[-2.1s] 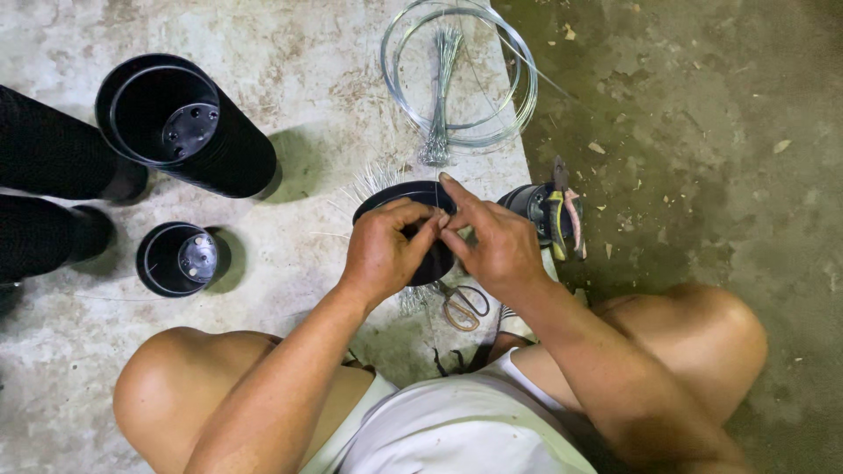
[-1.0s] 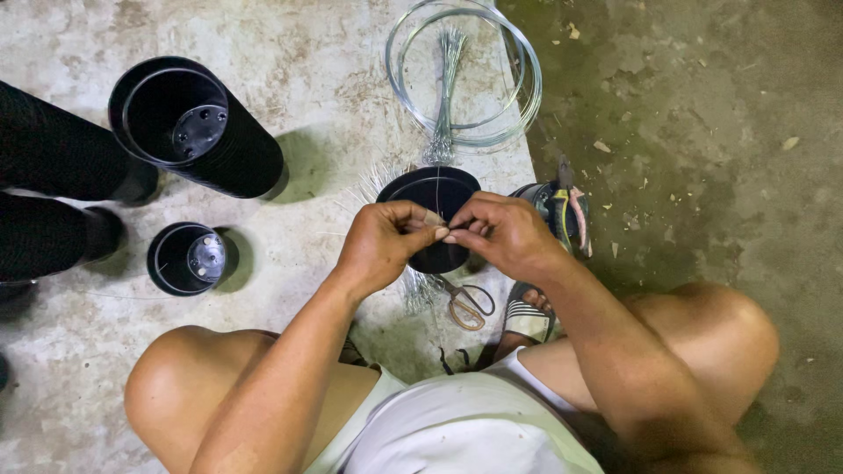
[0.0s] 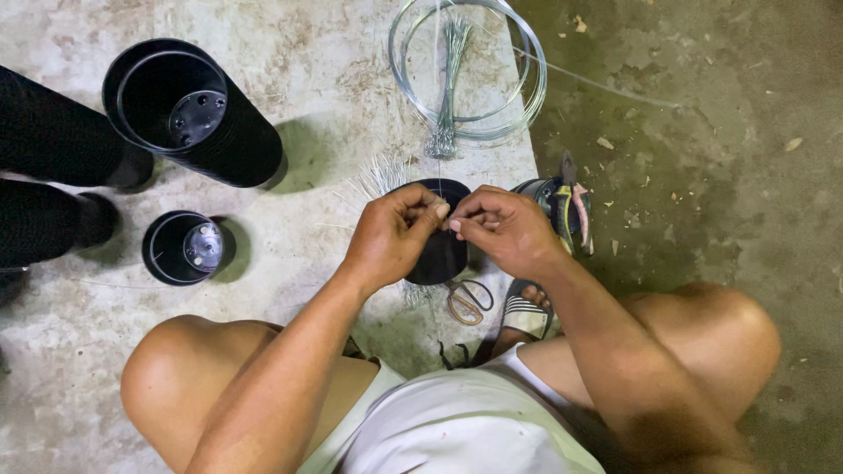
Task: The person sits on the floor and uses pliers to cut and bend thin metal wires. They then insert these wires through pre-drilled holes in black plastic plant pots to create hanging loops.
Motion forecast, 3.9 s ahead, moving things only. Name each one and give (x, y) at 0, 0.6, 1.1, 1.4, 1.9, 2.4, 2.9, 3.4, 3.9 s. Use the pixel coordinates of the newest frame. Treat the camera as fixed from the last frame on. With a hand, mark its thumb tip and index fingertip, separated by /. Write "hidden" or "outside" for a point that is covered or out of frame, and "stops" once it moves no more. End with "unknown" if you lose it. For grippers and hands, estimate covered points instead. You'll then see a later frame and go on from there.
black plastic plant pot: (432, 233) (433, 252) (430, 261) (429, 263) (413, 247) (404, 239) (390, 233) (405, 242) (409, 252)
thin metal wire hanger: (439, 118) (451, 154) (452, 154) (461, 146) (437, 160) (423, 87) (397, 96) (371, 58) (377, 61)
left hand: (442, 212)/(441, 219) (448, 216)/(445, 212) (444, 218)/(441, 213) (452, 218)/(445, 214) (429, 201)/(422, 201) (407, 181)/(401, 186) (381, 160)/(376, 169) (329, 139)/(342, 167) (333, 143)/(348, 172)
right hand: (456, 228)/(456, 225) (449, 232)/(460, 225) (455, 252)/(453, 242) (456, 256)/(457, 253) (444, 244)/(448, 221) (558, 162)/(559, 151) (531, 195)/(527, 191) (502, 208)/(494, 197) (483, 226)/(475, 209)

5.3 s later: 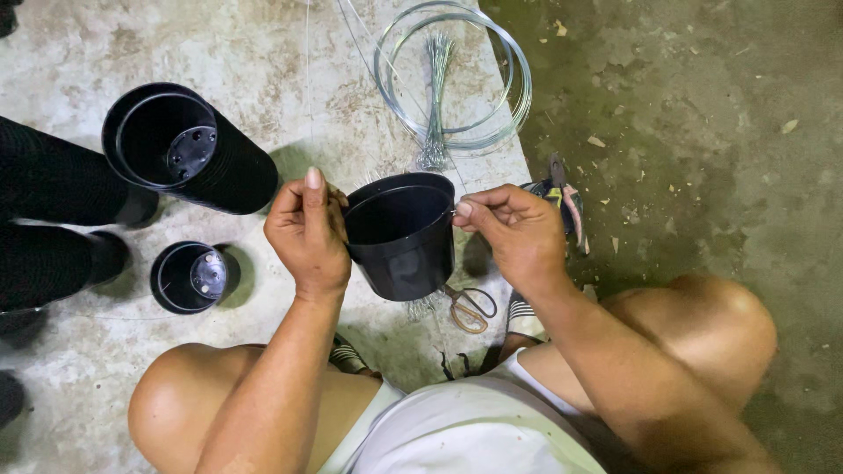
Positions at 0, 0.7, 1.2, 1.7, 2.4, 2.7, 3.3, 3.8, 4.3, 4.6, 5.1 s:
black plastic plant pot: (402, 237) (393, 253) (423, 196) (432, 191) (425, 201) (427, 217) (419, 221) (438, 256) (435, 259) (439, 276) (437, 268)
thin metal wire hanger: (310, 79) (333, 99) (434, 125) (428, 130) (358, 144) (379, 125) (411, 180) (386, 152) (365, 130) (371, 131) (353, 115)
left hand: (310, 174)/(328, 198) (317, 172)/(332, 194) (371, 184)/(347, 167) (440, 240)/(439, 233) (442, 250)/(438, 239) (446, 242)/(439, 223) (442, 231)/(425, 210) (428, 228)/(428, 234) (424, 225)/(423, 228) (440, 230)/(438, 229) (435, 229)/(433, 228)
right hand: (467, 206)/(465, 203) (458, 266)/(455, 247) (448, 248)/(461, 228) (452, 239)/(462, 225) (456, 249)/(460, 234) (458, 245)/(463, 229) (440, 232)/(442, 228) (447, 244)/(452, 238) (441, 252)/(449, 247) (436, 245)/(450, 236) (439, 258)/(444, 244)

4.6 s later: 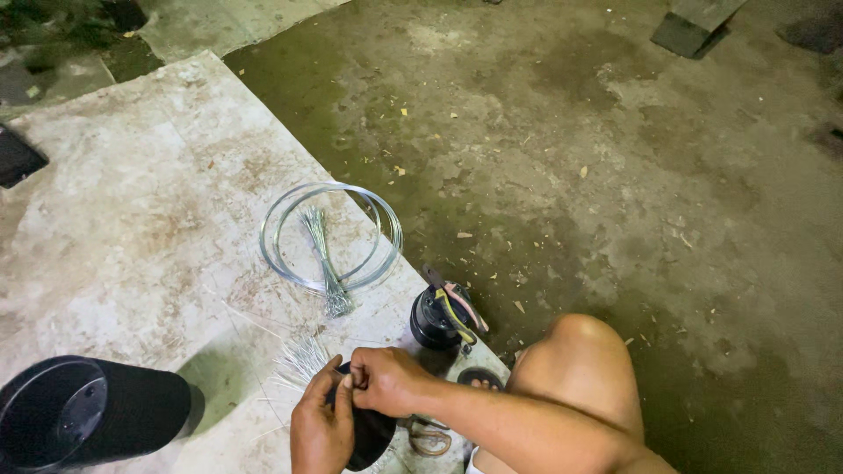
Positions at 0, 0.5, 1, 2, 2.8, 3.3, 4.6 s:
black plastic plant pot: (365, 424) (353, 417) (353, 420) (336, 418) (321, 373) (343, 373) (197, 434)
thin metal wire hanger: (257, 327) (232, 323) (240, 324) (240, 408) (246, 400) (282, 387) (135, 419)
left hand: (348, 381)/(347, 381) (336, 382)/(336, 382) (337, 383)/(338, 382) (177, 408)/(190, 394) (192, 391)/(190, 392) (249, 373)/(235, 365) (121, 402)/(109, 397)
right hand: (351, 396)/(361, 381) (352, 406)/(354, 391) (357, 410)/(356, 402) (365, 421)/(365, 416) (354, 413)/(353, 402) (354, 423)/(361, 418) (337, 427)/(334, 413)

